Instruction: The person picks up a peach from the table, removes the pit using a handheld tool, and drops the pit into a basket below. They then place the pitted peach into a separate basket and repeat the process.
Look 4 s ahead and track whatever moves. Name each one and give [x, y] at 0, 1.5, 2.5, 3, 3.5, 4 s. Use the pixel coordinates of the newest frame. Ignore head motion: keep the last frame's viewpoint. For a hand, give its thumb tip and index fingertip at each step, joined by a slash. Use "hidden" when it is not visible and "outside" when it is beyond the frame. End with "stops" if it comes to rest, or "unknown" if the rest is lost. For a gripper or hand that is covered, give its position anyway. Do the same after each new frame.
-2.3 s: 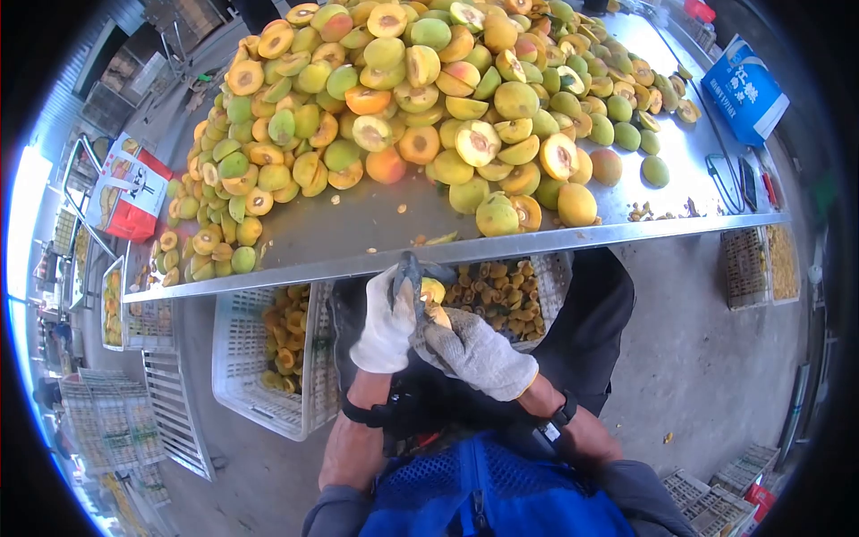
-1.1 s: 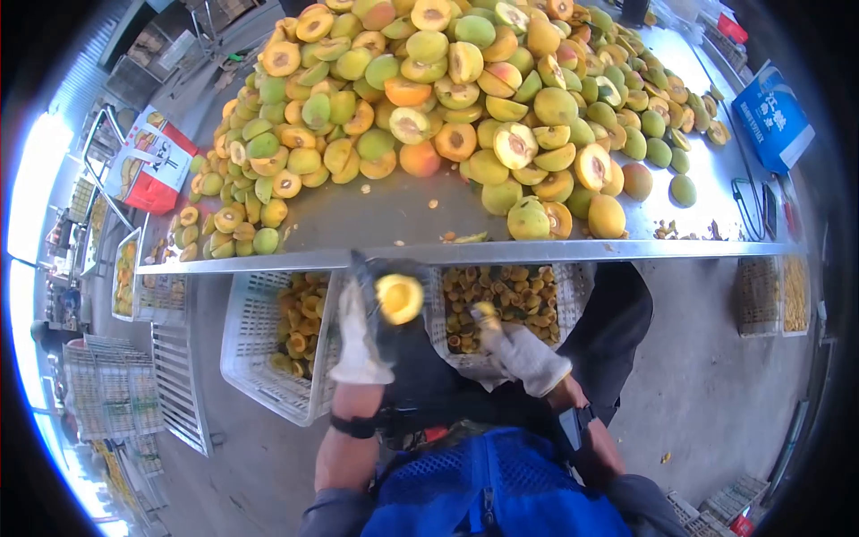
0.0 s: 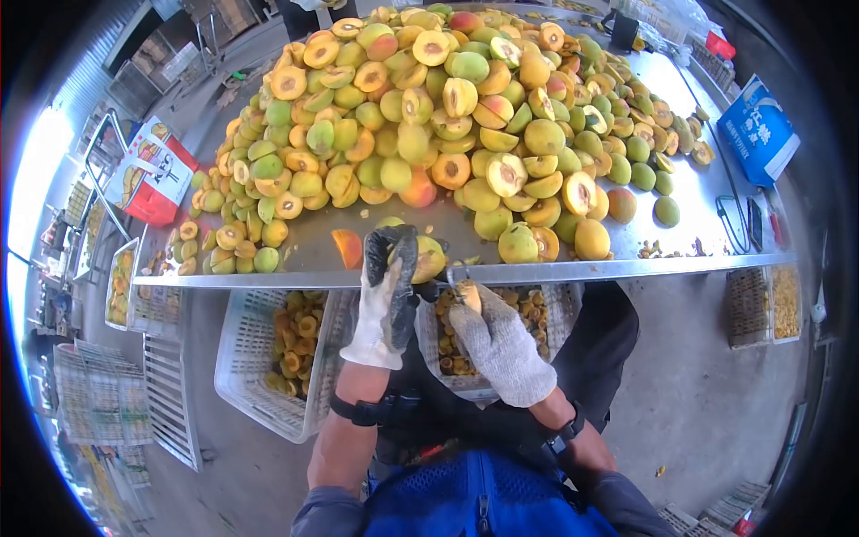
pitting tool with wooden handle: [464, 289] [452, 317] [504, 329] [475, 324] [436, 306] [430, 312]
yellow-green peach half: [425, 258] [452, 293] hidden hidden hidden hidden
orange peach half: [346, 247] [346, 247] [346, 247] [364, 227] [409, 292] [416, 291]
left hand: [409, 255]/[403, 230] [442, 281]/[452, 264] [297, 283]/[284, 259] [372, 237]/[353, 204] [375, 291]/[407, 256] [389, 300]/[408, 271]
right hand: [459, 317]/[456, 297] [440, 337]/[435, 353] [500, 332]/[495, 354] [470, 339]/[466, 354] [433, 327]/[434, 307] [431, 329]/[436, 315]

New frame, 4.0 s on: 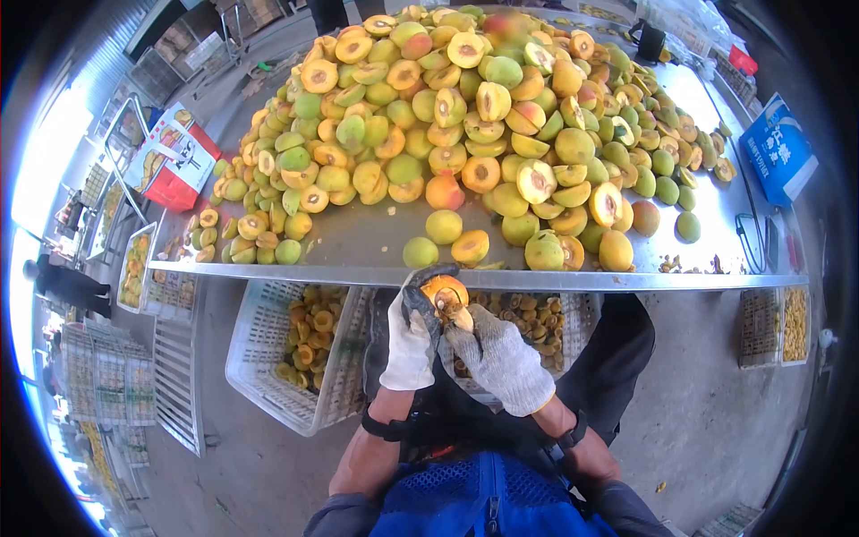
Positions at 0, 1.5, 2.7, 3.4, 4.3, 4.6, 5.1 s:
pitting tool with wooden handle: [456, 314] [460, 332] [498, 333] [504, 331] [445, 316] [444, 316] [449, 334]
orange peach half: [444, 293] [459, 317] [419, 297] hidden hidden hidden hidden
yellow peach half: hidden hidden hidden hidden [419, 296] [436, 294] [454, 314]
left hand: [417, 300]/[436, 272] [463, 307]/[459, 280] [394, 272]/[423, 266] [380, 189]/[365, 154] [386, 275]/[422, 261] [405, 293]/[425, 275] [451, 301]/[445, 276]
right hand: [456, 332]/[461, 318] [456, 353]/[448, 368] [500, 355]/[497, 370] [501, 347]/[500, 352] [442, 346]/[445, 325] [442, 333]/[445, 324] [450, 349]/[447, 377]

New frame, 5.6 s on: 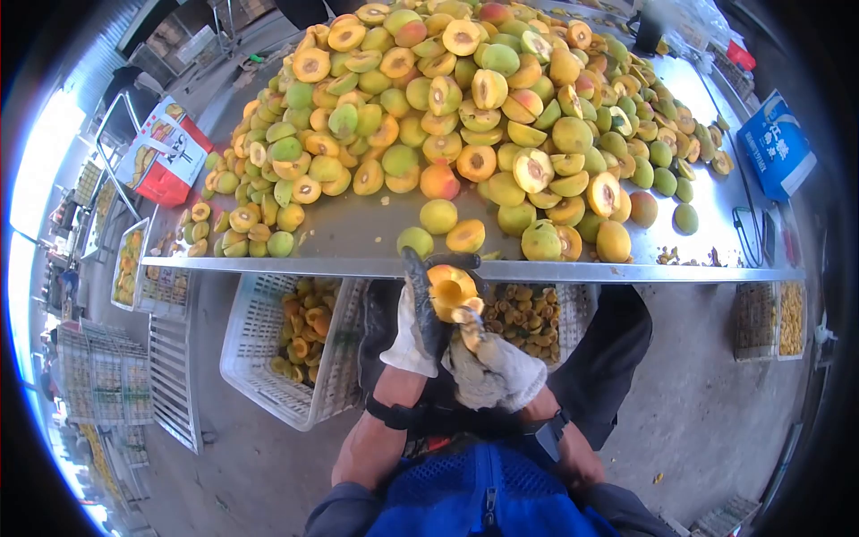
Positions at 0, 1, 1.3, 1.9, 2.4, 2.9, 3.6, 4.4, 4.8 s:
pitting tool with wooden handle: [470, 332] [488, 322] [490, 320] [433, 315] [435, 311] [441, 322] [446, 324] [445, 324] [456, 343]
green peach half: [281, 243] hidden hidden [385, 287] [427, 288] [437, 299] [445, 308] [454, 309] [465, 325]
left hand: [409, 262]/[454, 263] [279, 242]/[277, 239] [292, 243]/[279, 232] [404, 288]/[383, 254] [404, 287]/[409, 268] [418, 289]/[422, 271] [442, 295]/[449, 278] [441, 273]/[462, 286] [447, 284]/[476, 297]
right hand: [484, 339]/[477, 369] [484, 332]/[483, 352] [493, 333]/[486, 351] [430, 336]/[434, 319] [430, 328]/[433, 318] [431, 337]/[429, 361] [442, 352]/[437, 369] [448, 342]/[443, 371] [464, 344]/[458, 380]

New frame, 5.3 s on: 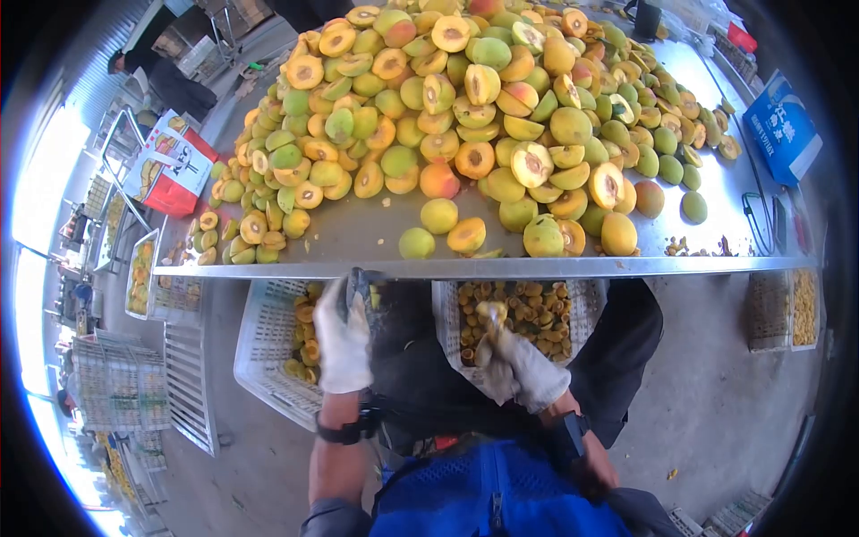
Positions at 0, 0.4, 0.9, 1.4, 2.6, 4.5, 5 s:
pitting tool with wooden handle: [493, 324] [502, 324] [465, 310] [450, 306] [453, 330] [505, 337] [485, 325]
green peach half: [416, 243] [419, 236] [403, 273] [439, 283] [453, 315] hidden hidden
yellow-green peach half: [439, 216] [439, 216] [439, 216] [439, 216] [439, 216] [448, 304] [466, 305]
left hand: [364, 288]/[358, 272] [425, 246]/[407, 219] [429, 285]/[392, 250] [407, 274]/[430, 258] [443, 302]/[442, 273] [451, 305]/[446, 275] [457, 294]/[469, 285]
right hand: [496, 331]/[491, 362] [502, 330]/[491, 353] [463, 334]/[460, 315] [445, 326]/[447, 315] [447, 346]/[449, 375] [507, 346]/[495, 380] [483, 349]/[487, 337]

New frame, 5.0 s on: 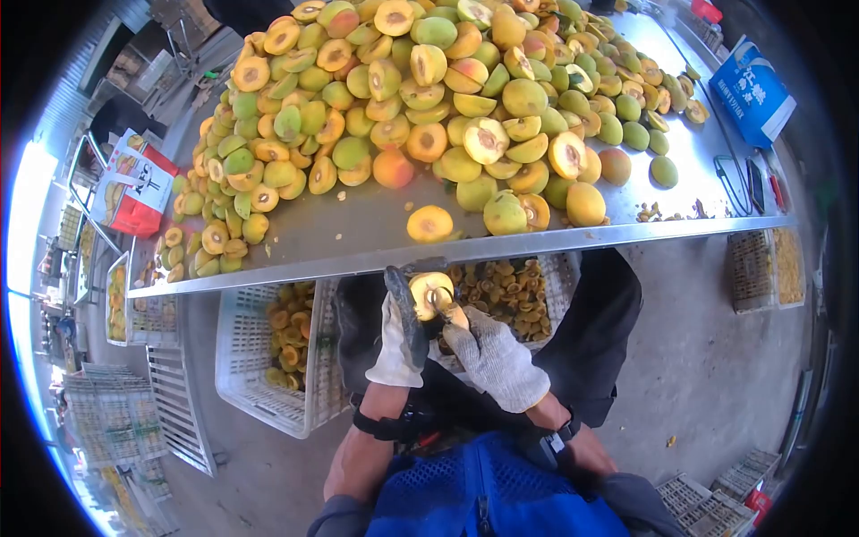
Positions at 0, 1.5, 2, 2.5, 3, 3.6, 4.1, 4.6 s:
pitting tool with wooden handle: [451, 311] [437, 329] [439, 338] [451, 352] [474, 312] [492, 309] [479, 318] [451, 324]
yellow-green peach half: [431, 293] [432, 309] [439, 320] [430, 312] hidden hidden hidden hidden
yellow-orange peach half: [429, 224] [429, 224] [429, 224] [429, 224] [429, 224] [390, 255] [425, 305] [443, 303]
left hand: [418, 282]/[431, 271] [405, 289]/[421, 281] [431, 298]/[440, 296] [384, 292]/[428, 286] [305, 273]/[284, 244] [405, 260]/[382, 213] [389, 287]/[425, 279] [419, 298]/[425, 286]
right hand: [451, 337]/[455, 324] [436, 346]/[433, 343] [437, 358]/[435, 380] [454, 368]/[452, 390] [475, 328]/[471, 353] [494, 325]/[483, 353] [472, 342]/[473, 336] [447, 341]/[447, 333]

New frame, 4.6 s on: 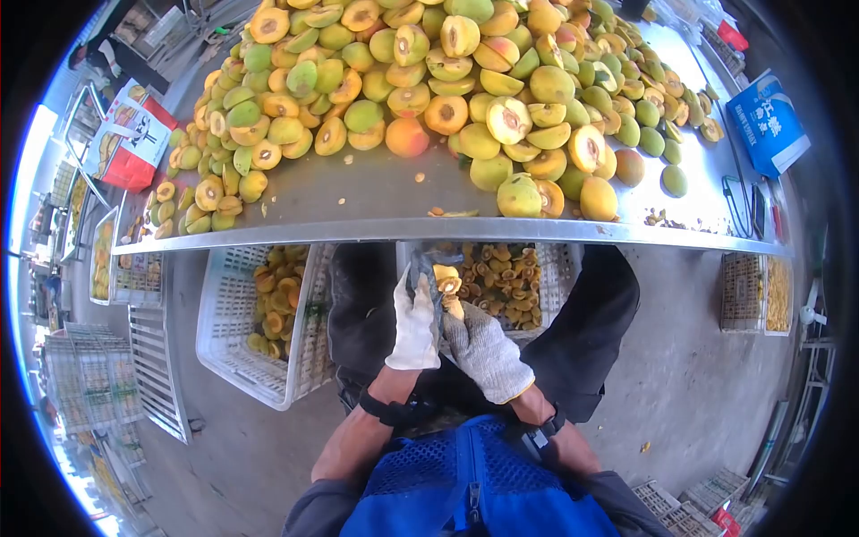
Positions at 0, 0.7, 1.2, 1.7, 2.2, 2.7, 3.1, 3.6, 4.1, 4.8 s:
pitting tool with wooden handle: [452, 303] [457, 319] [488, 282] [481, 290] [459, 284] [408, 285] [415, 288] [381, 320] [345, 330] [401, 387]
yellow-orange peach half: [446, 281] [454, 286] [276, 272] hidden hidden hidden hidden hidden hidden hidden
red-orange peach half: [407, 137] [407, 137] [407, 137] [408, 143] [377, 243] [392, 264] [404, 256] [379, 263] [348, 273] [398, 317]
left hand: [423, 272]/[429, 261] [417, 270]/[448, 266] [293, 271]/[279, 245] [428, 157]/[396, 125] [384, 255]/[372, 214] [362, 252]/[386, 233] [381, 261]/[386, 239] [384, 286]/[381, 253] [349, 301]/[344, 267] [395, 358]/[395, 296]
right hand: [448, 320]/[447, 313] [479, 319]/[472, 357] [491, 291]/[477, 320] [480, 302]/[471, 322] [452, 314]/[450, 302] [409, 303]/[411, 298] [410, 309]/[410, 309] [384, 331]/[386, 341] [347, 339]/[362, 369] [421, 385]/[415, 429]

